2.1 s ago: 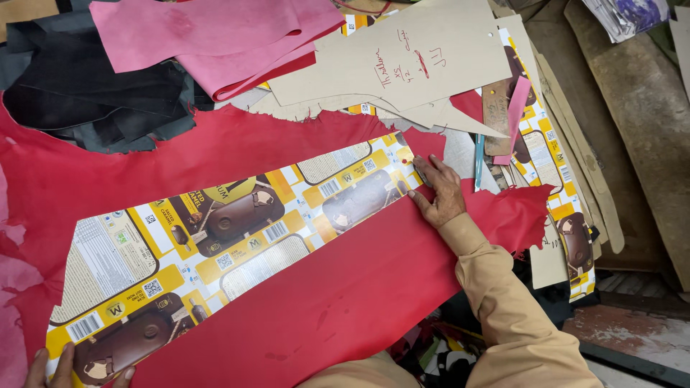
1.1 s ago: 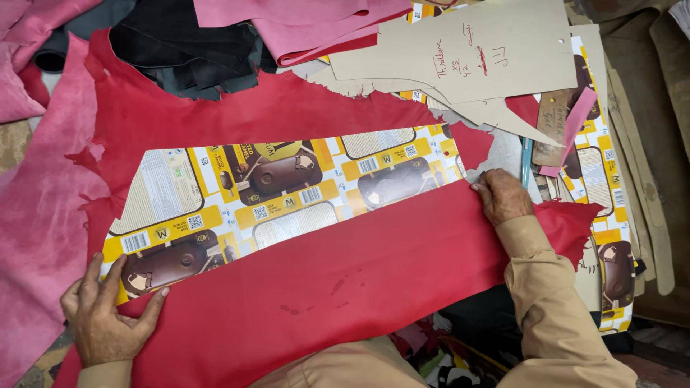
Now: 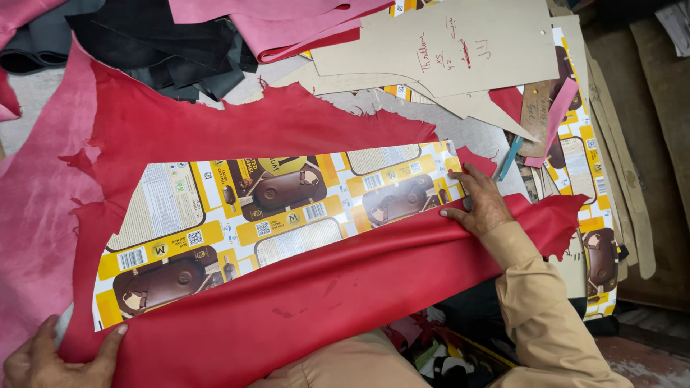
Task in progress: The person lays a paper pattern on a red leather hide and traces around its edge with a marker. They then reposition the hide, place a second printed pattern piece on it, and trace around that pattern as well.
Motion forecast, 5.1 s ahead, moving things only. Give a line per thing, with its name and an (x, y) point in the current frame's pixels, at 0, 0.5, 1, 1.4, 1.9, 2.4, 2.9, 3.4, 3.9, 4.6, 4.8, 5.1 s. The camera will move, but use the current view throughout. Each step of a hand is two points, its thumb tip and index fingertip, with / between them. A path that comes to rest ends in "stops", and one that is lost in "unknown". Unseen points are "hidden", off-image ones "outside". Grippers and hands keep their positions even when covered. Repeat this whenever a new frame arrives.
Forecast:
yellow printed cardboard pattern: (280, 219) (285, 217) (298, 210) (305, 219) (283, 226) (277, 230) (268, 238) (272, 233) (273, 233) (283, 229) (288, 223) (291, 218)
large red leather hide: (313, 286) (310, 287) (297, 293) (297, 293) (297, 293) (322, 290) (309, 302) (310, 294) (312, 292) stops
left hand: (128, 315)/(55, 309) (106, 328)/(64, 320) (161, 309)/(107, 275) (178, 341)/(126, 304) (150, 333)/(116, 305) (152, 330)/(125, 297) (146, 320)/(106, 294) (148, 319)/(106, 296) (149, 317)/(110, 291) (147, 315)/(111, 283) (152, 321)/(109, 288) (150, 319)/(109, 290)
right hand: (443, 217)/(453, 173) (456, 217)/(454, 173) (437, 178)/(459, 147) (432, 172)/(443, 166) (440, 178)/(449, 153) (447, 177)/(451, 164) (463, 212)/(475, 211) (465, 162)/(485, 147) (457, 159)/(469, 155) (442, 205)/(454, 180) (440, 215)/(454, 182) (440, 213)/(455, 183)

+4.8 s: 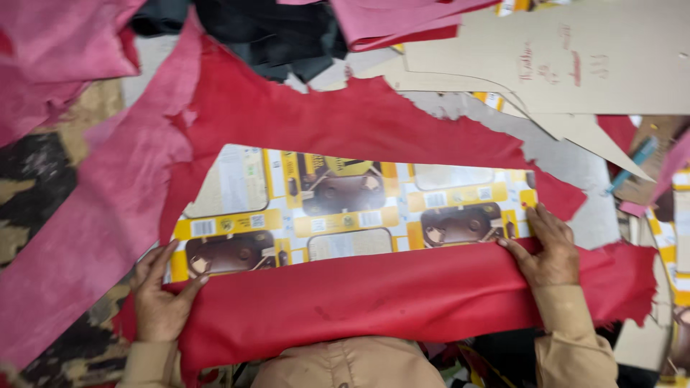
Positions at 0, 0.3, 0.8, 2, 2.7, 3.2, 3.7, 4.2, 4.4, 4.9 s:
yellow printed cardboard pattern: (343, 216) (347, 211) (325, 213) (292, 174) (296, 177) (297, 182) (291, 183) (307, 189) (300, 187) (322, 191)
large red leather hide: (356, 286) (356, 286) (356, 286) (356, 286) (356, 286) (249, 238) (244, 236) (269, 287) (267, 289) (268, 280)
long pink suede piece: (102, 216) (102, 216) (102, 216) (48, 198) (29, 236) stops
left hand: (206, 279)/(177, 241) (205, 276)/(177, 242) (201, 273)/(166, 240) outside (163, 168)/(150, 130) (179, 167)/(170, 149) (191, 160)/(177, 157) (186, 159)/(172, 156) (186, 159)/(173, 155) (181, 164)/(168, 149)
right hand: (503, 242)/(529, 210) (503, 239)/(530, 211) (342, 194)/(338, 169) (235, 132)/(244, 150) (231, 131)/(243, 149) (235, 130)/(245, 148) (223, 137)/(235, 151) (211, 184)/(210, 161) (208, 184)/(205, 161) (205, 193)/(202, 183)

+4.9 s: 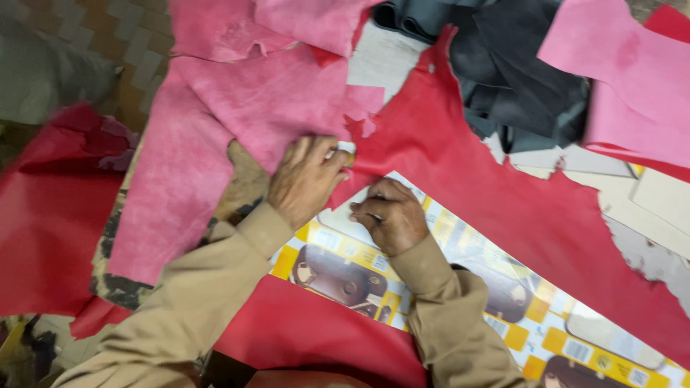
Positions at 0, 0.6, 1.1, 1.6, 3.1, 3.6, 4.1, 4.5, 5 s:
yellow printed cardboard pattern: (480, 302) (431, 295) (443, 306) (474, 312) (463, 340) (464, 342) (470, 344) (472, 334) (464, 331)
large red leather hide: (361, 339) outside outside outside (429, 385) stops
left hand: (347, 182)/(344, 163) (344, 274)/(346, 203) (382, 283)/(388, 216) (366, 283)/(378, 214) (314, 336)/(299, 276) (320, 330)/(300, 276) (329, 333)/(315, 274) (323, 328)/(305, 272) (316, 328)/(298, 274)
right hand: (350, 219)/(354, 210) (508, 322)/(540, 306) outside outside outside outside outside outside outside

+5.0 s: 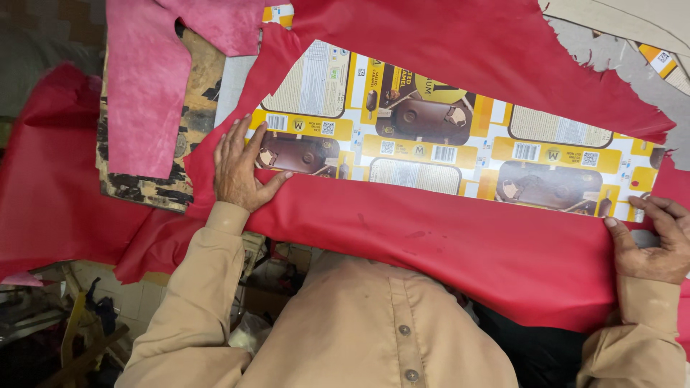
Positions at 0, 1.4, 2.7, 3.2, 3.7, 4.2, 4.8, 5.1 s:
yellow printed cardboard pattern: (420, 145) (422, 145) (422, 140) (420, 141) (423, 143) (417, 148) (397, 155) (396, 156)
left hand: (291, 175)/(263, 122) outside/(524, 367) (282, 173)/(265, 129) (283, 173)/(266, 130) (284, 174)/(268, 131) (283, 175)/(268, 133) (286, 172)/(276, 130) (288, 169)/(279, 129)
right hand: (607, 226)/(632, 213) (612, 226)/(638, 209) (615, 220)/(640, 202) (615, 220)/(642, 202) (650, 201)/(678, 191) (655, 179)/outside (683, 171)/outside (687, 169)/outside

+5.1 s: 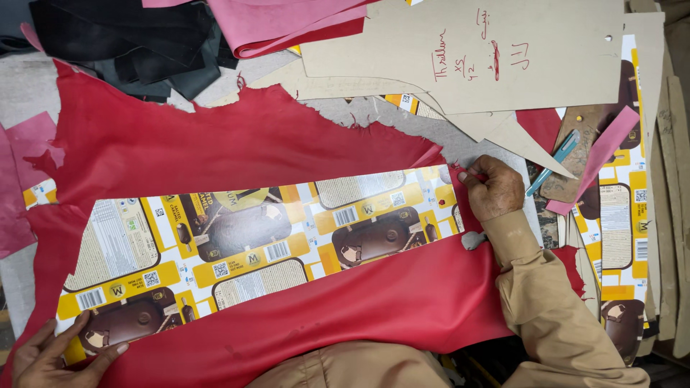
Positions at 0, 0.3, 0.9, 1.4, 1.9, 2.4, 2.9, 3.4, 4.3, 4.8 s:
yellow printed cardboard pattern: (250, 254) (250, 255) (250, 255) (249, 255) (249, 248) (251, 247) (252, 247) (219, 274) (191, 271) (189, 265)
large red leather hide: (291, 315) (291, 316) (295, 312) (292, 313) (284, 311) (284, 311) (284, 311) (284, 311) (197, 350) (215, 335)
left hand: (126, 339)/(95, 305) (121, 347)/(83, 319) (126, 342)/(87, 312) (124, 339)/(93, 309) (123, 346)/(84, 314) (110, 355)/(57, 326) (108, 357)/(55, 328) (108, 352)/(68, 324) (12, 287)/outside (73, 219)/(43, 202)
right hand: (463, 175)/(471, 173) (468, 178)/(452, 163) (448, 169)/(454, 169) (455, 165)/(462, 168) (437, 196)/(440, 186) (421, 192)/(427, 180) (420, 195)/(428, 180) (305, 244)/(299, 211) (62, 229)/(79, 209) (72, 226)/(80, 203)

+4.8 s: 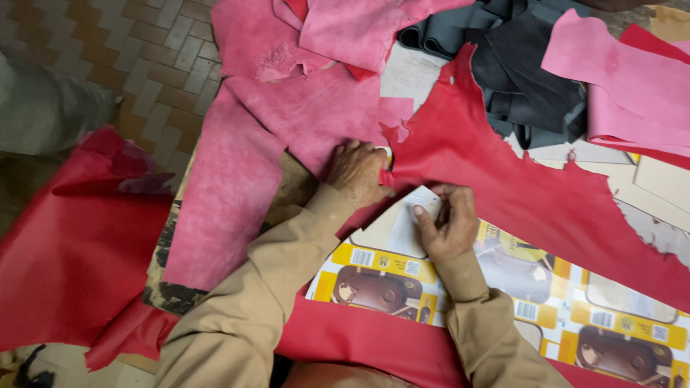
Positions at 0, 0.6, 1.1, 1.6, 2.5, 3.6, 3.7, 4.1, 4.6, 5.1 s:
large red leather hide: (404, 343) (402, 338) (410, 346) (410, 346) (410, 346) (410, 346) (410, 346) (416, 350) stops
left hand: (392, 194)/(383, 169) (399, 179)/(388, 173) (307, 57)/(251, 11) (309, 265)/(292, 241) (357, 183)/(365, 160) (384, 126)/(390, 113) (384, 130)/(390, 118) (394, 194)/(385, 175) (398, 189)/(388, 180) (391, 188)/(389, 167)
right hand: (417, 206)/(438, 195) (422, 206)/(440, 197) (402, 207)/(416, 192) (401, 211)/(415, 195) stops

